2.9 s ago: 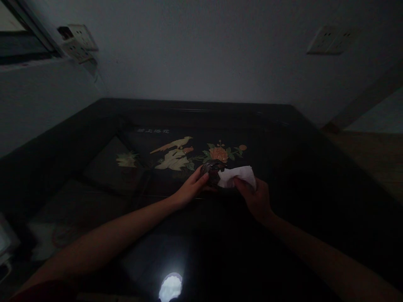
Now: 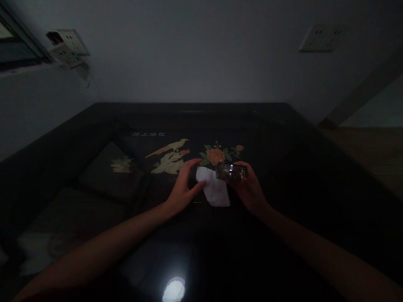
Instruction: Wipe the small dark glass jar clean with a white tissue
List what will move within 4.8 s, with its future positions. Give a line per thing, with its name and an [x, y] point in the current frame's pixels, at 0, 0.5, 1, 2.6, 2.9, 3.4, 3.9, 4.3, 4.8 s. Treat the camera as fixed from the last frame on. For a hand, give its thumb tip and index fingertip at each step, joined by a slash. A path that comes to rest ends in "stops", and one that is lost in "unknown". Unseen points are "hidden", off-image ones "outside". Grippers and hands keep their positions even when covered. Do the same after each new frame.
small dark glass jar: [231, 173] [234, 168] [237, 166] [224, 173] [223, 177] [227, 186] [220, 178] [218, 180] [222, 185]
white tissue: [213, 187] [210, 186] [210, 185] [215, 166] [215, 175] [223, 177] [209, 167] [214, 172] [217, 181]
left hand: [204, 180]/[201, 161] [202, 179]/[200, 168] [204, 182]/[201, 170] [210, 160]/[219, 155] [212, 168]/[222, 159] [221, 182]/[230, 167] [206, 159]/[214, 162] [210, 163]/[222, 158] [217, 171]/[229, 171]
right hand: [243, 178]/[235, 165] [245, 173]/[238, 161] [246, 169]/[239, 161] [228, 177]/[222, 171] [224, 184]/[218, 172] [217, 192]/[214, 182] [223, 188]/[216, 172] [217, 189]/[215, 171] [217, 190]/[215, 177]

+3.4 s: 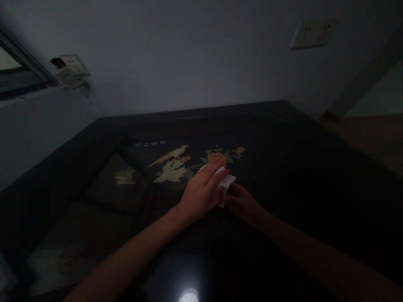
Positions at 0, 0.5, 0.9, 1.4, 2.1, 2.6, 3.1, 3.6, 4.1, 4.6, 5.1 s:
small dark glass jar: [229, 191] [222, 183] [220, 186] [224, 190] [223, 191] [219, 188] [214, 185] [216, 187] [218, 189] [222, 192] [226, 194]
white tissue: [224, 183] [210, 173] [215, 178] [218, 188] [217, 182] [229, 187] [207, 172] [228, 186] [210, 178] [217, 184] [223, 187]
left hand: [223, 188]/[231, 172] [206, 166]/[215, 167] [210, 169]/[222, 163] [218, 177]/[231, 176] [212, 176]/[225, 173] [224, 187]/[233, 182] [203, 167]/[216, 170] [221, 184]/[232, 179] [205, 168]/[218, 170] [212, 174]/[224, 178] [219, 178]/[230, 181]
right hand: [220, 199]/[217, 188] [225, 195]/[218, 177] [220, 195]/[217, 177] [220, 197]/[217, 183] [221, 197]/[214, 187] [217, 198]/[216, 193] [224, 193]/[212, 184] [216, 198]/[217, 193] [221, 197]/[212, 183] [220, 198]/[213, 186] [217, 198]/[216, 193]

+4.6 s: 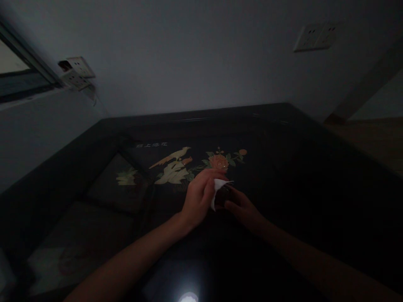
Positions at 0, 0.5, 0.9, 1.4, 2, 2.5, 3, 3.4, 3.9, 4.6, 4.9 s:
small dark glass jar: [224, 196] [228, 198] [217, 191] [223, 197] [223, 196] [214, 193] [220, 199] [218, 195] [216, 191] [219, 193] [221, 194]
white tissue: [219, 188] [225, 191] [210, 179] [219, 188] [217, 190] [210, 177] [220, 186] [231, 193] [210, 177] [228, 192] [213, 186]
left hand: [214, 178]/[226, 182] [221, 182]/[232, 186] [206, 172]/[219, 175] [216, 179]/[226, 183] [216, 176]/[226, 180] [209, 173]/[223, 182] [217, 178]/[225, 184] [225, 189]/[233, 191] [206, 171]/[218, 173] [223, 189]/[235, 185] [210, 173]/[222, 177]

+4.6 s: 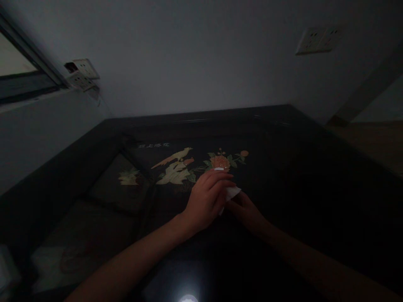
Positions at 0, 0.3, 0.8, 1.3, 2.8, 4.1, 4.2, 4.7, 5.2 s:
white tissue: [230, 193] [215, 187] [213, 179] [220, 192] [218, 193] [211, 179] [211, 179] [214, 177] [215, 180]
left hand: [225, 190]/[237, 187] [212, 174]/[224, 178] [209, 174]/[221, 178] [219, 182]/[230, 186] [216, 181]/[229, 188] [209, 174]/[220, 178] [209, 174]/[222, 179] [211, 176]/[227, 180] [213, 180]/[224, 181]
right hand: [222, 201]/[220, 191] [225, 201]/[219, 186] [224, 203]/[218, 183] [224, 203]/[218, 190] [221, 206]/[216, 189] [221, 205]/[216, 186] [221, 206]/[216, 185] [222, 204]/[215, 186] [227, 199]/[224, 183]

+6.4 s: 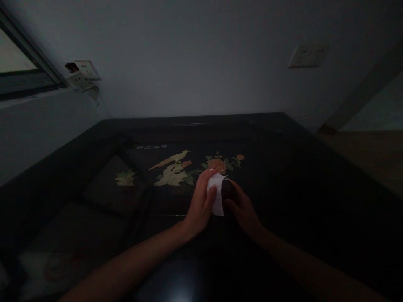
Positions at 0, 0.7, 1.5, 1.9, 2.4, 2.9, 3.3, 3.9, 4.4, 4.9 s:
small dark glass jar: [227, 191] [220, 199] [216, 194] [222, 198] [220, 197] [219, 196] [217, 196] [214, 196] stops
white tissue: [217, 193] [211, 192] [208, 181] [214, 192] [211, 189] [210, 189] [229, 198] [206, 185] [229, 199] [208, 182]
left hand: [217, 185]/[218, 172] [208, 179]/[220, 179] [207, 175]/[219, 179] [214, 183]/[223, 181] [209, 177]/[217, 181] [207, 177]/[218, 180] [223, 198]/[232, 194] [205, 178]/[215, 181] [225, 200]/[232, 195] [206, 177]/[217, 180]
right hand: [223, 199]/[222, 179] [226, 205]/[216, 187] [225, 204]/[219, 191] stops

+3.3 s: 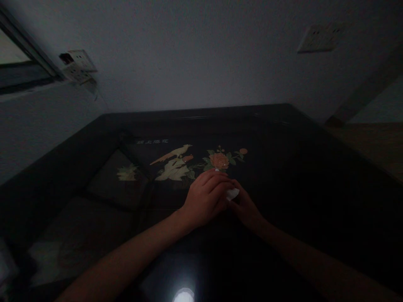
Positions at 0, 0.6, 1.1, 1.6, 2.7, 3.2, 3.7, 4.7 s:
white tissue: [232, 194] [208, 180] [232, 194] [210, 176] [211, 181] [212, 182] [226, 194] [212, 178]
left hand: [226, 193]/[235, 189] [208, 172]/[218, 176] [229, 195]/[235, 190] [208, 172]/[220, 175] [209, 172]/[221, 175] [209, 172]/[221, 178] [224, 186]/[235, 188] [209, 174]/[220, 176]
right hand: [220, 199]/[224, 188] [227, 201]/[222, 185] [221, 199]/[223, 187] [226, 199]/[223, 185] [225, 200]/[224, 189] [227, 204]/[222, 187] [221, 200]/[222, 186] [226, 202]/[222, 187]

